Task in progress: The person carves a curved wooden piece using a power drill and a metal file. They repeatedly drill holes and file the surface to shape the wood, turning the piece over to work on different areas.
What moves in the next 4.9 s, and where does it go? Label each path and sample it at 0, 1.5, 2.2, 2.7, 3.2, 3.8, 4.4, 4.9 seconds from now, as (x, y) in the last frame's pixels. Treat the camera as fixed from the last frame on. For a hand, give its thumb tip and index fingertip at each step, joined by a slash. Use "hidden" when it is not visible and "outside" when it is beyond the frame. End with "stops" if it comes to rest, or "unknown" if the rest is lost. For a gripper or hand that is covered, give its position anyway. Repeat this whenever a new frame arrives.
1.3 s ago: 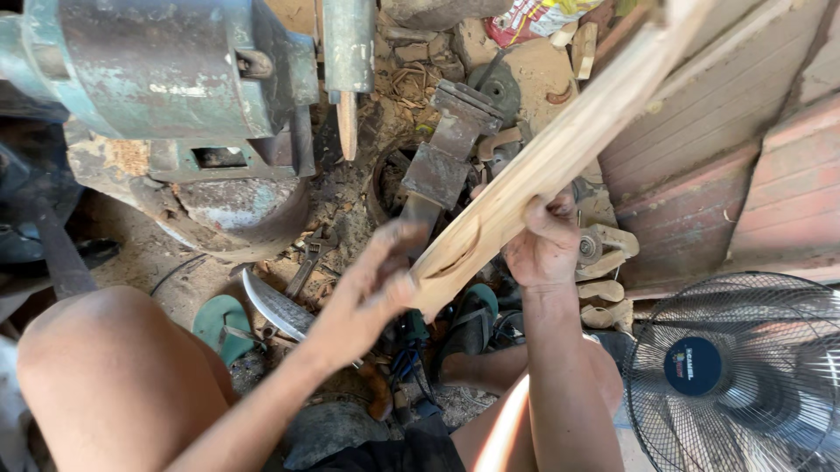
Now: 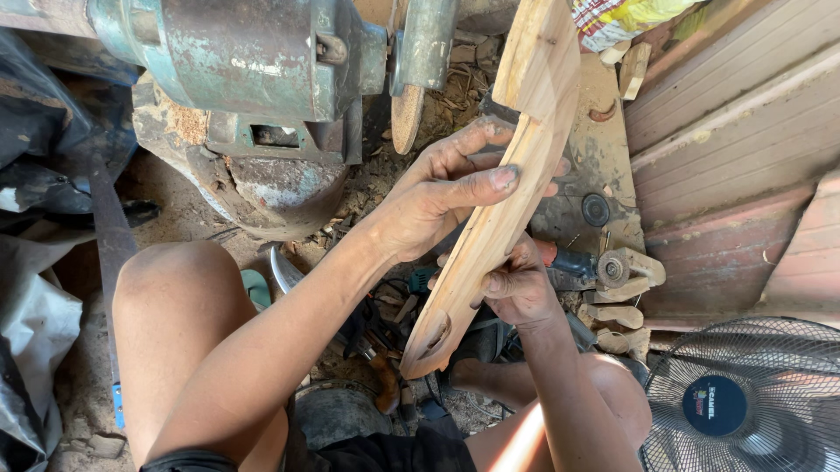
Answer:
curved carved wooden sheath: (514, 190) (531, 216) (567, 190) (563, 190) (538, 229) (503, 249) (499, 246) (527, 217)
left hand: (506, 181)/(536, 145) (453, 269)/(462, 269) (466, 278)/(466, 261) (476, 288)/(445, 235) (475, 320)/(469, 257) (473, 322)/(469, 289) (474, 313)/(472, 292) (501, 343)/(431, 244)
right hand: (487, 285)/(468, 242) (548, 189)/(558, 169) (586, 199)/(570, 178) (584, 201)/(582, 180) (564, 203)/(558, 189) (517, 210)/(493, 214) (513, 207)/(484, 214) (550, 198)/(543, 188)

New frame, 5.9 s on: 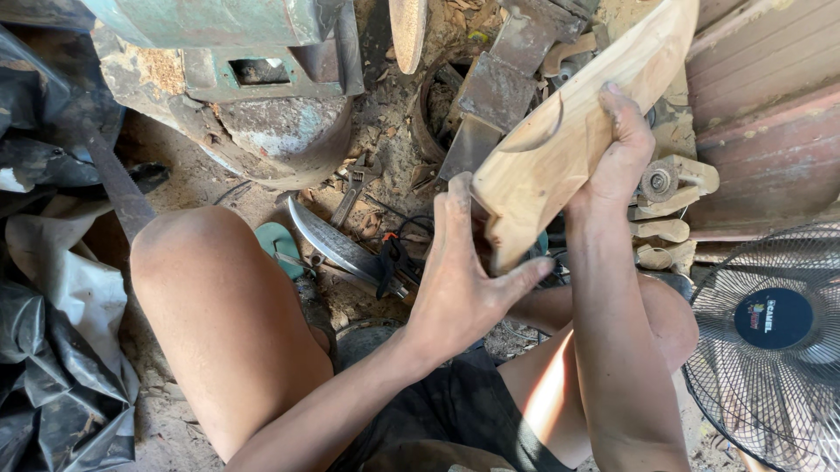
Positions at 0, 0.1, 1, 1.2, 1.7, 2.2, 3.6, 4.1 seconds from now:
curved carved wooden sheath: (584, 125) (588, 131) (586, 131) (589, 133) (610, 113) (612, 101) (420, 199) (446, 219)
left hand: (537, 260)/(468, 172) (527, 249)/(481, 170) (487, 249)/(473, 187) (498, 238)/(478, 197) (521, 258)/(527, 231) (494, 249)/(505, 213) (402, 148)/(384, 90) (454, 208)/(405, 127)
right hand: (614, 94)/(601, 79) (618, 94)/(607, 79) (612, 95)/(625, 83) (617, 97)/(627, 87) (644, 91)/(628, 69) (637, 80)/(621, 60) (539, 213)/(545, 160) (477, 204)/(503, 135)

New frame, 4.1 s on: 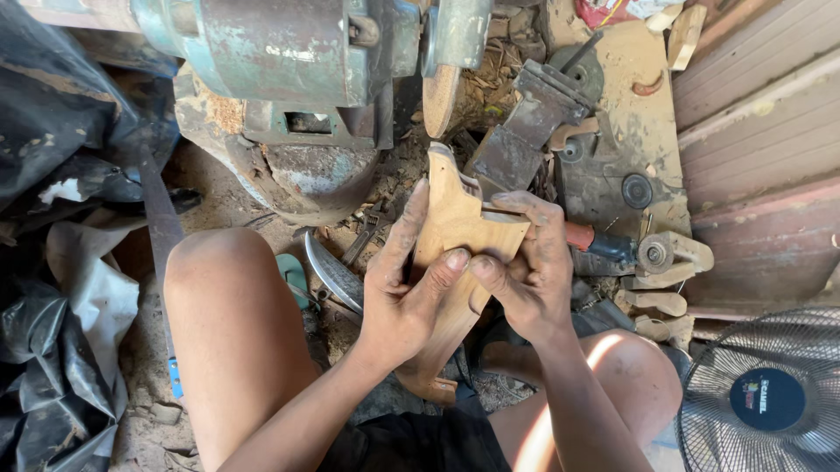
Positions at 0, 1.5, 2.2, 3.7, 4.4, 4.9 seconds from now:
curved carved wooden sheath: (453, 269) (456, 290) (415, 250) (464, 222) (469, 217) (468, 207)
teal corded power drill: hidden hidden hidden (476, 280) (620, 248) (550, 274)
left hand: (461, 260)/(426, 186) (465, 282)/(441, 212) (389, 208)/(368, 181) (435, 275)/(429, 267) (436, 269)/(421, 259) (429, 262)/(411, 244)
right hand: (482, 258)/(509, 202) (485, 274)/(504, 247) (441, 300)/(451, 231) (443, 293)/(486, 284) (607, 297)/(591, 277) (532, 318)/(533, 290)

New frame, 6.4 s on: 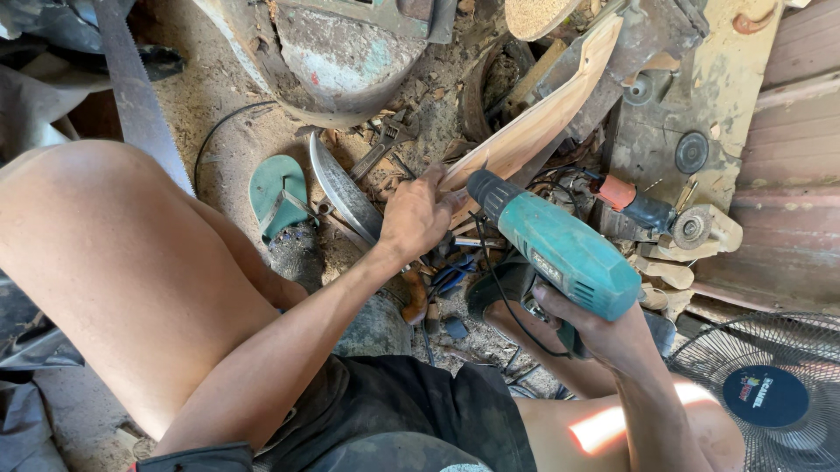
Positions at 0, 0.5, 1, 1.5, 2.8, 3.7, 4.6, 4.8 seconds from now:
curved carved wooden sheath: (525, 134) (527, 136) (530, 135) (527, 132) (502, 138) (509, 156) (528, 173) (579, 177)
teal corded power drill: (558, 252) (554, 255) (571, 250) (583, 253) outside (539, 239) (490, 236) (490, 236)
left hand: (459, 197)/(443, 174) (461, 200)/(443, 175) (458, 201)/(442, 168) (456, 197)/(437, 169) (442, 193)/(422, 166) (447, 213)/(436, 201) (453, 217)/(436, 194) (489, 213)/(481, 168)
right hand: (540, 295)/(548, 282) (538, 294)/(545, 282) (529, 290)/(537, 283) (526, 293)/(536, 279) (557, 325)/(563, 282) (435, 274)/(453, 228) (470, 264)/(483, 241) (485, 266)/(488, 252)

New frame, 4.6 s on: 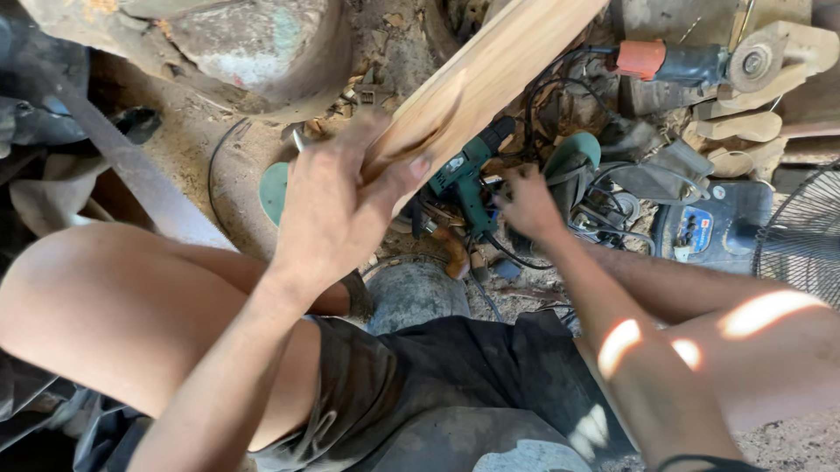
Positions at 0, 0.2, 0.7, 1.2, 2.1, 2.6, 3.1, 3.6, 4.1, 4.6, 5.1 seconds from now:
curved carved wooden sheath: (479, 79) (507, 59) outside outside outside outside outside outside outside outside outside
thin metal rod: hidden hidden hidden hidden (581, 19) (583, 26) (590, 20) (588, 30) (592, 46) (584, 56) (578, 54)
left hand: (413, 161)/(391, 143) (425, 145)/(393, 97) (427, 156)/(379, 108) (455, 75)/(421, 23) (442, 27)/outside (507, 30)/outside (561, 61)/(524, 19) (558, 74)/(524, 25) (548, 92)/(535, 31) (545, 85)/(529, 29) (542, 82)/(529, 31)
right hand: (495, 198)/(502, 170) (509, 195)/(509, 179) (388, 191)/(391, 179) (370, 168)/(375, 160) (602, 52)/(572, 51) (609, 57)/(613, 37) (603, 48)/(612, 21) (598, 56)/(606, 37) (606, 67)/(591, 92) (593, 74)/(599, 111) (582, 69)/(600, 112)

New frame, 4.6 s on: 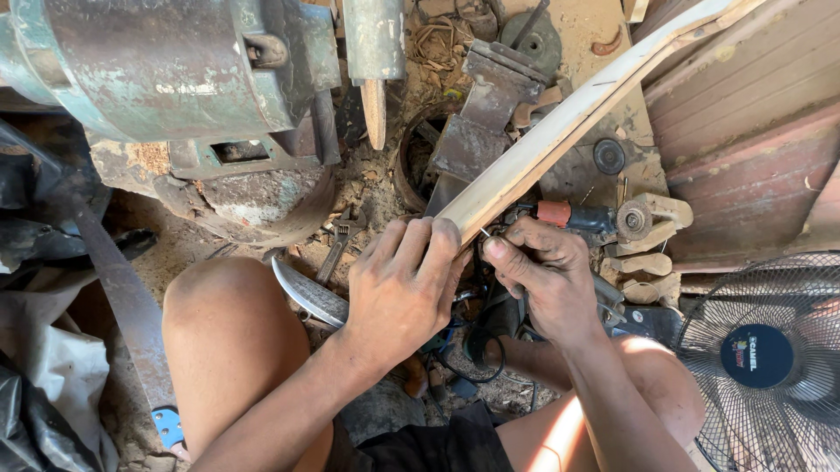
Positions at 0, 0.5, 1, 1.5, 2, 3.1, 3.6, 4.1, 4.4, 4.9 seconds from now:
curved carved wooden sheath: (577, 121) (564, 121) (559, 128) (555, 132) (538, 122) (555, 129) (591, 125) (611, 124) (626, 143) (618, 142)
thin metal rod: (487, 235) (483, 234) (474, 242) (472, 239) (469, 237) (469, 252) (485, 257) (496, 260) (497, 274) (498, 276)
left hand: (461, 254)/(446, 226) (459, 251)/(447, 226) (452, 265)/(440, 240) (447, 265)/(436, 243) (446, 256)/(427, 234) (445, 273)/(432, 246) (451, 271)/(437, 241) (440, 278)/(442, 242) (444, 286)/(446, 252) (444, 284)/(445, 251)
right hand: (493, 246)/(501, 268) (486, 243)/(502, 269) (477, 247)/(483, 270) (469, 247)/(476, 268) (488, 258)/(492, 250) (482, 269)/(485, 274) (494, 275)/(503, 268) (506, 280)/(506, 274) (516, 286)/(517, 312) (500, 290)/(511, 287)

